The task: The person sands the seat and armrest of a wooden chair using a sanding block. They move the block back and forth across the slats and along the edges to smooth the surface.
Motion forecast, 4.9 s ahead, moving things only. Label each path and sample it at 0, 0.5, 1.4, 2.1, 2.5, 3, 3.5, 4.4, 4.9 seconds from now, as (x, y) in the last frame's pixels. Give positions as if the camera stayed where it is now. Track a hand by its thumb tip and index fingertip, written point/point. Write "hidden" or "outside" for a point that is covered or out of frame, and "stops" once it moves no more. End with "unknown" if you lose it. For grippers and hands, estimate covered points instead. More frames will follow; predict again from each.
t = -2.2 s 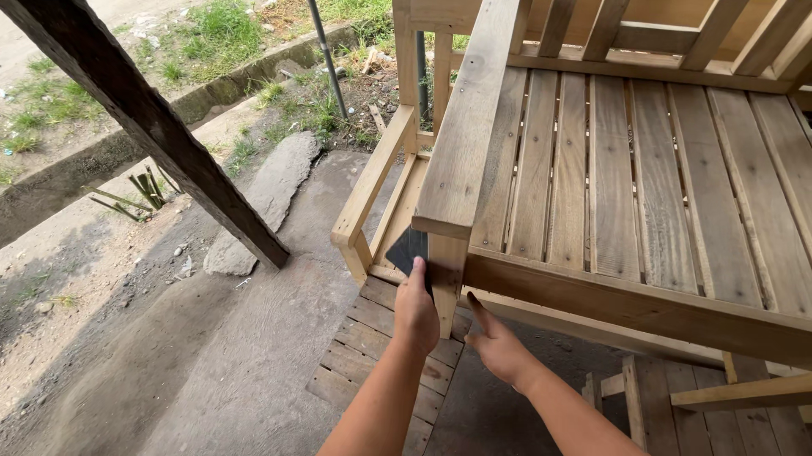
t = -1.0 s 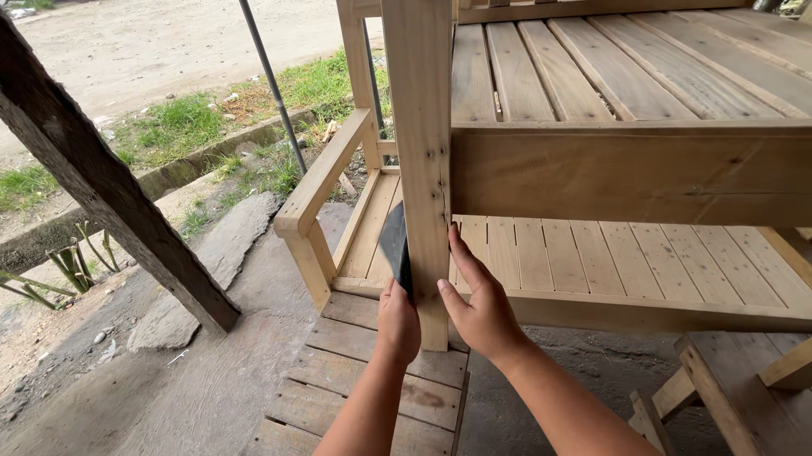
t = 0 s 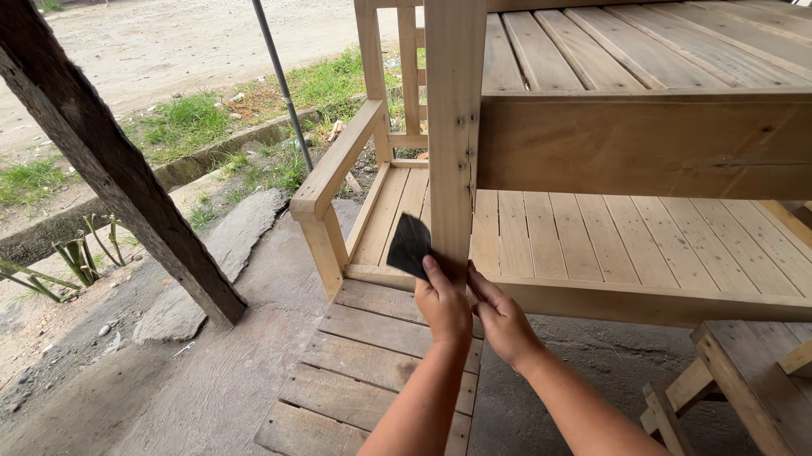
folded black and yellow sandpaper: (411, 248) (410, 255) (472, 193) (463, 287) (462, 280) (456, 298) (453, 305) (459, 268) (452, 268)
left hand: (420, 242)/(445, 239) (417, 247)/(444, 252) (465, 214)/(463, 163) (468, 277)/(482, 231) (472, 271)/(483, 228) (459, 280)/(479, 240) (458, 286)/(478, 249) (460, 245)/(489, 204) (472, 254)/(470, 213)
right hand: (468, 295)/(462, 253) (485, 277)/(459, 270) (493, 281)/(463, 272) (513, 240)/(470, 236) (509, 240)/(469, 239) (515, 240)/(469, 240) (518, 247)/(469, 246) (516, 241)/(465, 245) (510, 248)/(466, 247)

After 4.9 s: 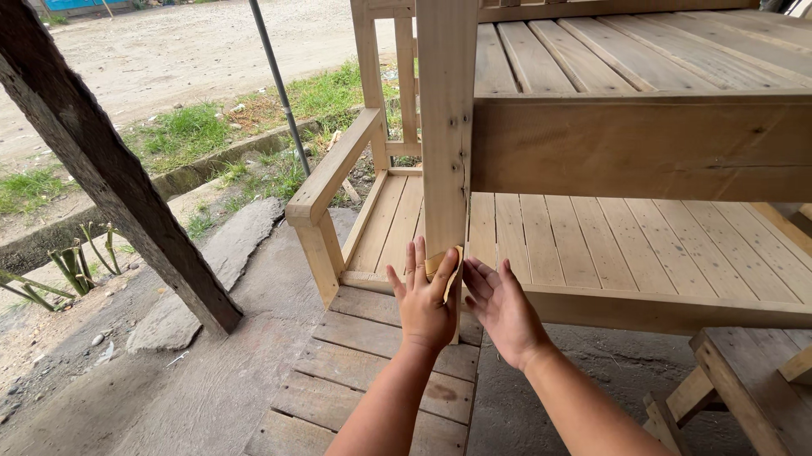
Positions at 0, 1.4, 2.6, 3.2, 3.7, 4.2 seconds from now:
folded black and yellow sandpaper: (448, 269) (476, 260) (475, 321) (474, 321) (472, 319) (466, 319)
left hand: (468, 255)/(466, 213) (465, 249)/(502, 217) (419, 289)/(433, 274) (415, 300)/(422, 285) (433, 313)/(411, 276) (429, 290)/(445, 288)
right hand: (506, 248)/(463, 249) (527, 299)/(494, 302) (467, 300)/(460, 289) (457, 301)/(450, 283) (455, 292)/(439, 280) (456, 288)/(449, 282)

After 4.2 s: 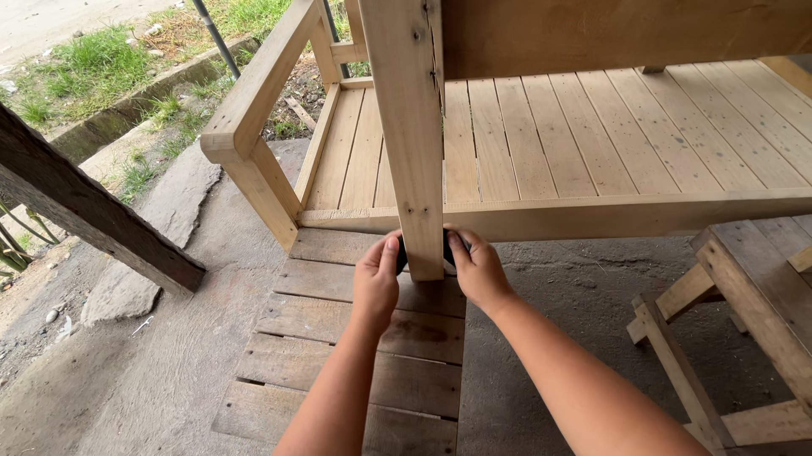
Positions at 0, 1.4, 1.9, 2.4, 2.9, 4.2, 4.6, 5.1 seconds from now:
folded black and yellow sandpaper: (447, 247) (421, 267) (439, 259) (400, 254) (389, 311) (424, 257) (421, 227) (434, 261)
left hand: (398, 218)/(418, 214) (399, 245)/(412, 243) (389, 229)/(412, 217) (381, 235)/(407, 236) (369, 294)/(377, 298) (453, 271)/(378, 211) (425, 246)/(387, 232) (440, 269)/(420, 267)
right hand: (431, 212)/(422, 206) (432, 241)/(434, 208) (431, 230)/(435, 206) (485, 217)/(463, 213) (438, 298)/(443, 253) (420, 241)/(431, 237) (423, 231)/(433, 221) (425, 271)/(420, 257)

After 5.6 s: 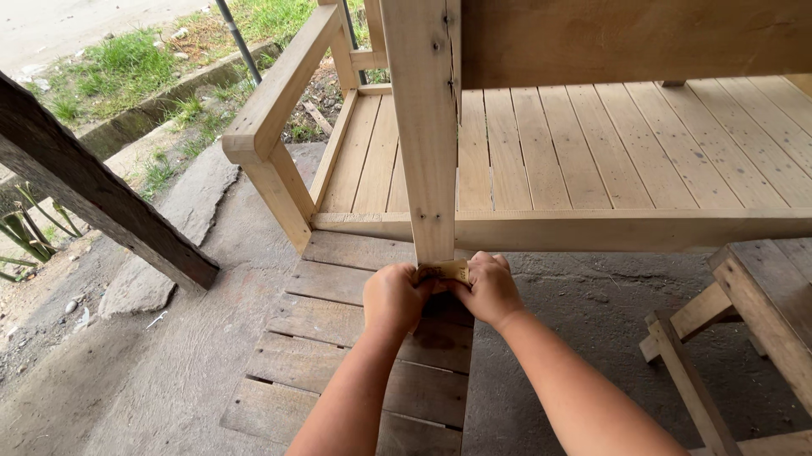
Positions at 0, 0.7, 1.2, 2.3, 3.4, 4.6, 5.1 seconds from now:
folded black and yellow sandpaper: (444, 272) (446, 246) (457, 254) (439, 274) (428, 166) (381, 154) (374, 157)
left hand: (441, 273)/(423, 275) (440, 256)/(422, 255) (451, 261)/(437, 273) (440, 286)/(401, 288) (442, 191)/(371, 193) (386, 166)/(424, 166) (379, 158)/(417, 150)
right hand: (435, 275)/(434, 262) (442, 246)/(446, 240) (441, 262)/(454, 256) (432, 278)/(449, 275) (438, 188)/(464, 197) (451, 243)/(454, 216) (468, 218)/(445, 211)

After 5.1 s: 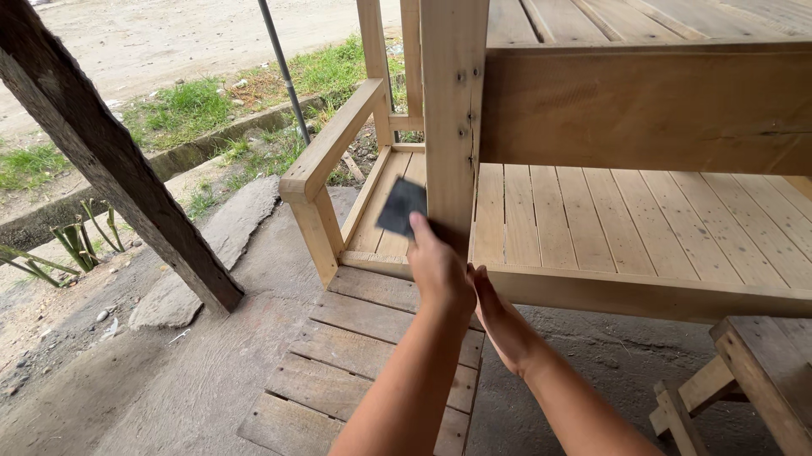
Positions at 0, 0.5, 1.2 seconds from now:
folded black and yellow sandpaper: (403, 209) (404, 236) (404, 234)
left hand: (408, 211)/(440, 207) (408, 230)/(443, 231) (412, 229)/(451, 233)
right hand: (480, 268)/(460, 261) (496, 258)/(461, 254) (506, 263)/(463, 258)

